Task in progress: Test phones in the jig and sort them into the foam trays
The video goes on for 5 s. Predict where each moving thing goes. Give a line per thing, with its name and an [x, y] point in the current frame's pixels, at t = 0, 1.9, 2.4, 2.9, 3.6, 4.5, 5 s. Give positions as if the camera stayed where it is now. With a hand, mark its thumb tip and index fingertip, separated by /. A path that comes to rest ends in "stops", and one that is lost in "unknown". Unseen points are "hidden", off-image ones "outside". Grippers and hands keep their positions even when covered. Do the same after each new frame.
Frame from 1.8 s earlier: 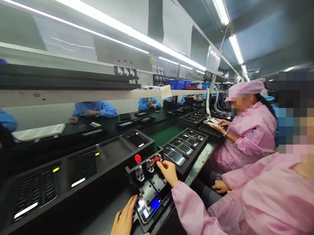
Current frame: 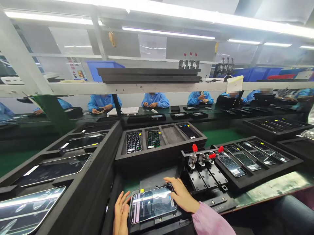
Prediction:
smartphone with yellow sticker: [153, 204] [172, 134] stops
smartphone with yellow sticker: [188, 131] [184, 130] [185, 122] [158, 177] [157, 202] [180, 197] [180, 194]
black sliding phone holder of the jig: [154, 216] [162, 192] [162, 192] [162, 192] [157, 216] [183, 209] [183, 206]
red-handled toggle clamp lever: [195, 148] [195, 148] [195, 148] [195, 148] [195, 148] [195, 146] [203, 164]
right hand: [174, 194]/[164, 180] [173, 123]/[175, 121] [183, 124]/[185, 121] [179, 179]/[165, 174] [167, 216]/[157, 208] [197, 156]/[195, 146] [207, 172]/[207, 160]

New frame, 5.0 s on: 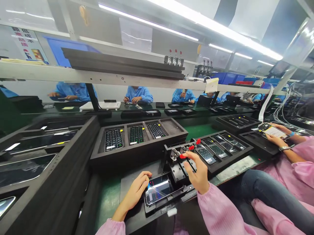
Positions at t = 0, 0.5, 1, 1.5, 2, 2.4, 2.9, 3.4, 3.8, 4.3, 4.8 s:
red-handled toggle clamp lever: [183, 156] [176, 161] [176, 161] [176, 161] [176, 160] [176, 161] [176, 161] [176, 160] [176, 161] [176, 161] [178, 142]
left hand: [148, 180]/[148, 188] [150, 182]/[152, 173] [146, 179]/[149, 173] [146, 178]/[148, 172] [145, 177]/[146, 171] [146, 178]/[147, 172] [146, 179]/[148, 173] [149, 194]/[147, 173] [145, 211]/[147, 176] [146, 212]/[147, 177] [149, 207]/[150, 174]
right hand: [186, 162]/[186, 152] [186, 180]/[184, 169] [195, 185]/[192, 179] [177, 175]/[175, 167] [178, 162]/[177, 162] [174, 161]/[176, 164] [175, 161]/[175, 164] [174, 161]/[176, 165] [174, 162]/[176, 165] [175, 162]/[176, 165] [191, 152]/[190, 156]

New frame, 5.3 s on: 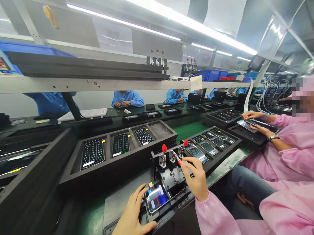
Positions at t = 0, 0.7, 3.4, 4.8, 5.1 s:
smartphone with yellow sticker: [158, 197] [157, 195] [157, 195] [168, 194] [170, 192]
black sliding phone holder of the jig: [163, 207] [162, 204] [162, 204] [173, 203] [175, 200]
red-handled toggle clamp lever: [180, 162] [175, 162] [173, 162] [175, 144] [175, 144]
red-handled toggle clamp lever: [186, 143] [186, 143] [186, 143] [186, 143] [190, 160]
left hand: [150, 221]/[148, 189] [150, 187]/[150, 186] [151, 182]/[151, 183] [159, 219]/[157, 188] [163, 215]/[161, 186]
right hand: [183, 166]/[179, 163] [174, 163]/[176, 168] [172, 166]/[175, 166] [185, 145]/[185, 142] [190, 164]/[188, 157]

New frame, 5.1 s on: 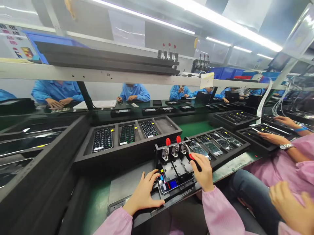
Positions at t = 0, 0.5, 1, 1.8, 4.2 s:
smartphone with yellow sticker: [170, 183] [170, 183] [170, 183] [170, 183] [122, 204]
red-handled toggle clamp lever: [192, 157] [186, 155] [186, 155] [185, 155] [190, 143]
left hand: [161, 203]/[161, 177] [161, 202]/[161, 174] [163, 202]/[161, 170] [161, 200]/[162, 171] unknown
right hand: [191, 160]/[190, 153] [188, 159]/[187, 157] [184, 158]/[184, 155] [201, 178]/[198, 174] [145, 187]/[139, 176]

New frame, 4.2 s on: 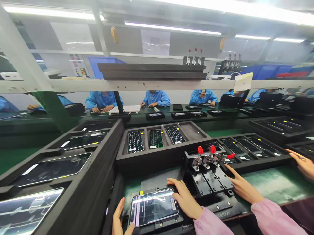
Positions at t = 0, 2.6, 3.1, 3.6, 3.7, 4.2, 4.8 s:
smartphone with yellow sticker: [154, 207] [194, 126] [194, 126] [194, 126] [194, 126] [194, 126] hidden
black foam tray holding four phones: [243, 151] [243, 151] [244, 144] [243, 144] [244, 143] [245, 119] [171, 130]
right hand: [175, 194]/[168, 181] [275, 138]/[262, 139] unknown

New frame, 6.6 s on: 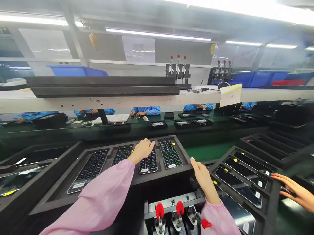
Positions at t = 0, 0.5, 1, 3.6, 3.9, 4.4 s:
left hand: [154, 146]/[152, 144] [155, 148]/[155, 143] [155, 146]/[154, 143] [160, 158]/[164, 153] [153, 156]/[160, 149] [126, 186]/[138, 174]

